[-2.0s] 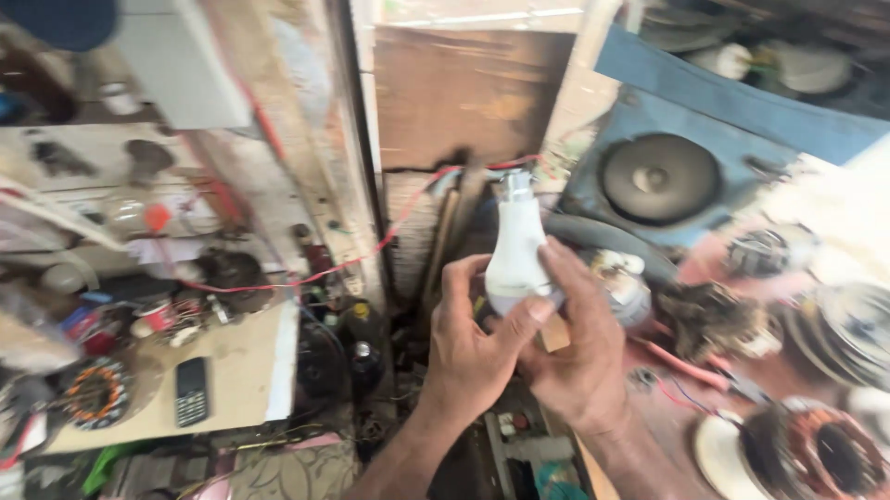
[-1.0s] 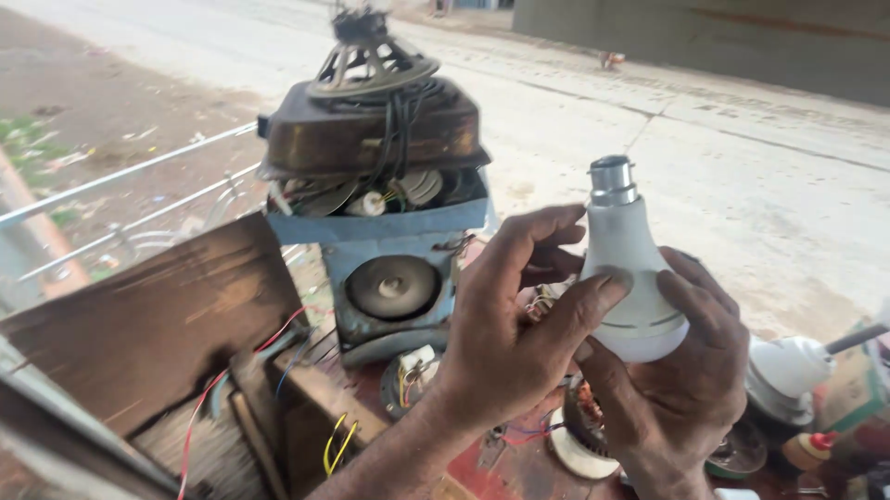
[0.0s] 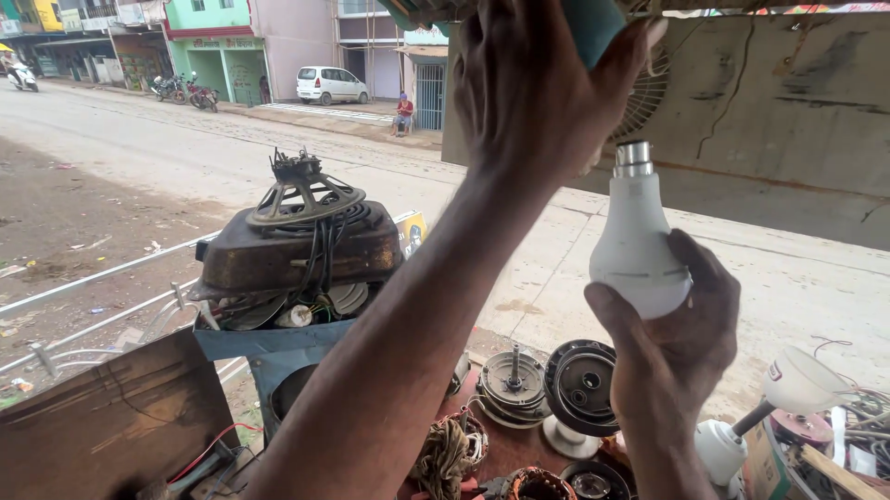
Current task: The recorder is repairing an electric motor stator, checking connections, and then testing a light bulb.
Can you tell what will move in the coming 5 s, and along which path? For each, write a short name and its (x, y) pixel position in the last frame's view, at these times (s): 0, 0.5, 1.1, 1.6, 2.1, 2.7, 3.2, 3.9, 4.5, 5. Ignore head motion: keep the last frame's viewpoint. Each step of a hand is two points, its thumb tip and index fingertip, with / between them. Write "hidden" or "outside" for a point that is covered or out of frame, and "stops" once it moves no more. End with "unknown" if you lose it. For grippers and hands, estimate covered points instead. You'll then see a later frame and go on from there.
white LED light bulb: (638, 243) (627, 222) (701, 219) (732, 23) outside outside outside outside outside outside
teal lamp shade with socket: (591, 28) outside outside outside outside outside outside outside outside outside
left hand: (650, 32)/outside (663, 38)/outside outside outside outside outside outside outside outside outside
right hand: (597, 289)/(678, 241) (589, 265)/(666, 221) (666, 267)/(780, 227) (631, 113)/outside (648, 53)/outside (621, 23)/outside (604, 40)/outside (607, 44)/outside (604, 41)/outside (627, 18)/outside

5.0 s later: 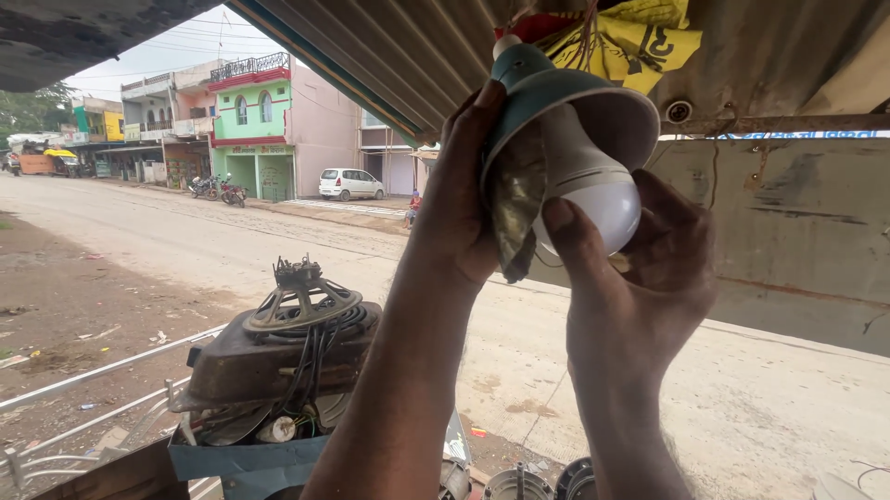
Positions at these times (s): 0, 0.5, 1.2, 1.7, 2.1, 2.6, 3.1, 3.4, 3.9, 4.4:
white LED light bulb: (587, 187) (592, 181) (565, 172) (557, 175) (562, 188) (540, 171) (546, 184) (587, 214) (575, 237) (562, 259)
teal lamp shade with socket: (563, 111) (564, 117) (554, 111) (554, 113) (559, 118) (537, 111) (539, 114) (548, 151) (543, 160) (543, 209)
left hand: (477, 93)/(511, 83) (477, 95)/(515, 87) (470, 88)/(509, 94) (473, 94)/(523, 104) (482, 100)/(511, 90) (458, 87)/(492, 95) (545, 110)/(556, 101) (547, 146)/(489, 96) (593, 196)/(512, 123) (546, 311)/(479, 240)
right hand: (564, 207)/(636, 179) (556, 222)/(649, 141) (549, 208)/(603, 132) (544, 218)/(578, 154) (533, 221)/(557, 151) (511, 220)/(529, 138) (524, 222)/(549, 147) (549, 248)/(589, 182) (546, 256)/(541, 224) (548, 326)/(540, 289)

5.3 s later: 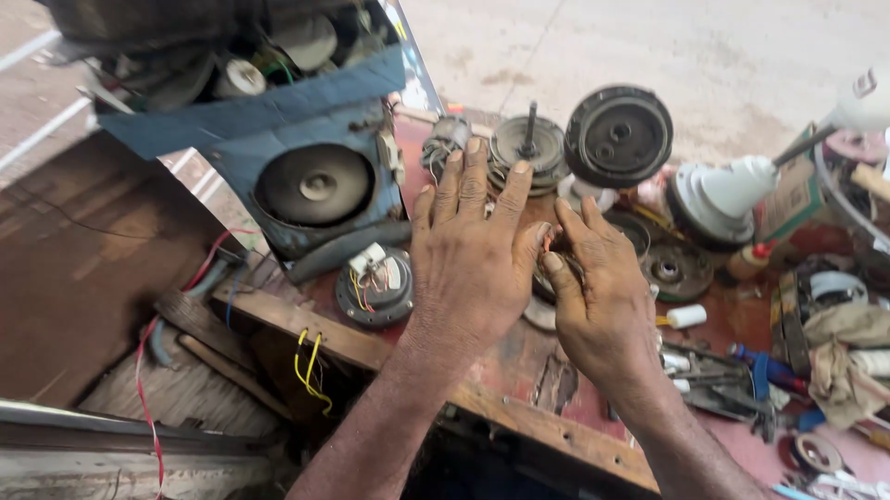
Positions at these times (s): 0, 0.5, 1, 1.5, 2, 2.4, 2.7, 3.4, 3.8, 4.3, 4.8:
large copper-wound motor stator: (548, 250) (548, 250) (548, 250) (590, 256) (643, 128) (636, 78) (631, 80) (647, 181) (633, 187) (658, 177) (674, 185)
left hand: (545, 224)/(522, 163) (562, 270)/(545, 226) (536, 246)/(540, 235) (549, 251)/(556, 248) (612, 101)/(618, 73) (548, 94)/(616, 92) (534, 85)/(633, 74) (570, 157)/(630, 169) (550, 158)/(620, 170) (565, 160)/(643, 168) (580, 186)/(693, 183)
right hand: (551, 257)/(566, 201) (604, 301)/(608, 256) (657, 257)/(664, 234) (643, 249)/(629, 242) (642, 160)/(651, 132) (656, 112)/(684, 67) (653, 119)/(680, 69) (702, 202)/(699, 166) (707, 216)/(686, 182) (729, 203)/(725, 156) (729, 203)/(738, 152)

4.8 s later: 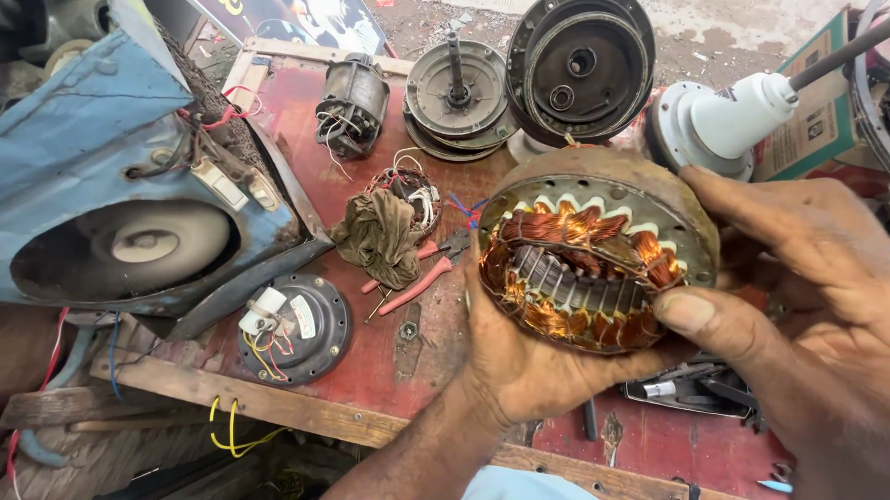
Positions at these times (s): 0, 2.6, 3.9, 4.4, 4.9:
large copper-wound motor stator: (595, 250) (614, 276) (617, 251) (608, 259) (689, 287)
left hand: (472, 227)/(631, 222) (527, 223)/(687, 226) unknown
right hand: (676, 302)/(695, 196) (723, 332)/(617, 136) (750, 238)/(624, 127) (734, 236)/(619, 139) unknown

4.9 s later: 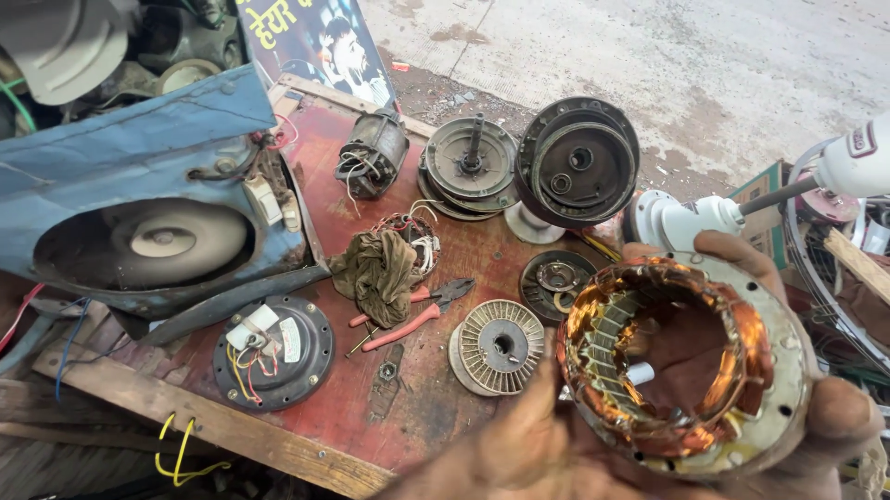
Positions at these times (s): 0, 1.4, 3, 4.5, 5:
large copper-wound motor stator: (681, 364) (649, 417) (664, 411) (636, 410) (623, 395)
left hand: (555, 347)/(659, 382) (572, 371)/(536, 376) (520, 394)/(550, 359) (555, 398)/(559, 336) (535, 371)/(539, 325)

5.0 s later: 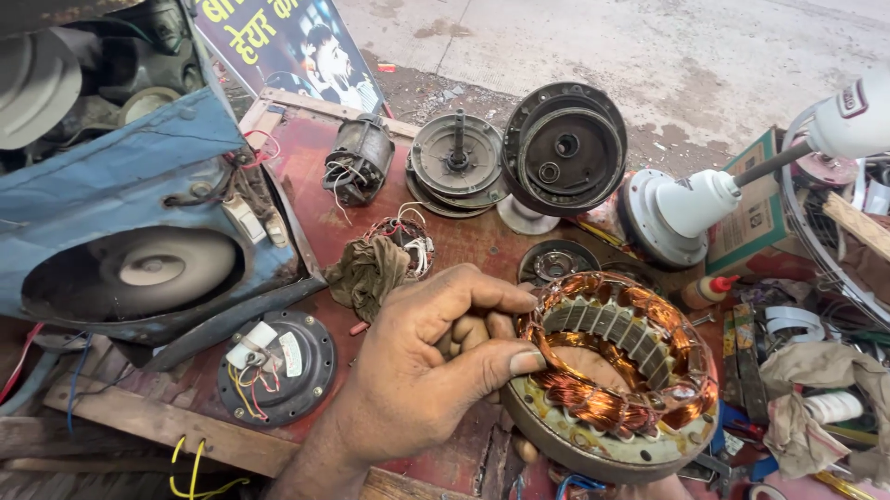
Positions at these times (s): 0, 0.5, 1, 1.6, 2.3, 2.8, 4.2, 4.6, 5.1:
large copper-wound motor stator: (612, 375) (609, 359) (612, 353) (595, 351) (595, 393) (606, 382) (506, 351) stops
crumpled olive-brown rag: (366, 274) (366, 274) (366, 274) (366, 274) (366, 274) (366, 274) (362, 270) (388, 261) (528, 219)
left hand: (524, 358)/(526, 312) (513, 345)/(524, 301) (526, 335)/(535, 293) (509, 316)/(520, 287) (538, 405)/(527, 313) (590, 427)/(566, 343) (400, 278)/(376, 245) (378, 277)/(366, 259) (512, 249)/(498, 212)

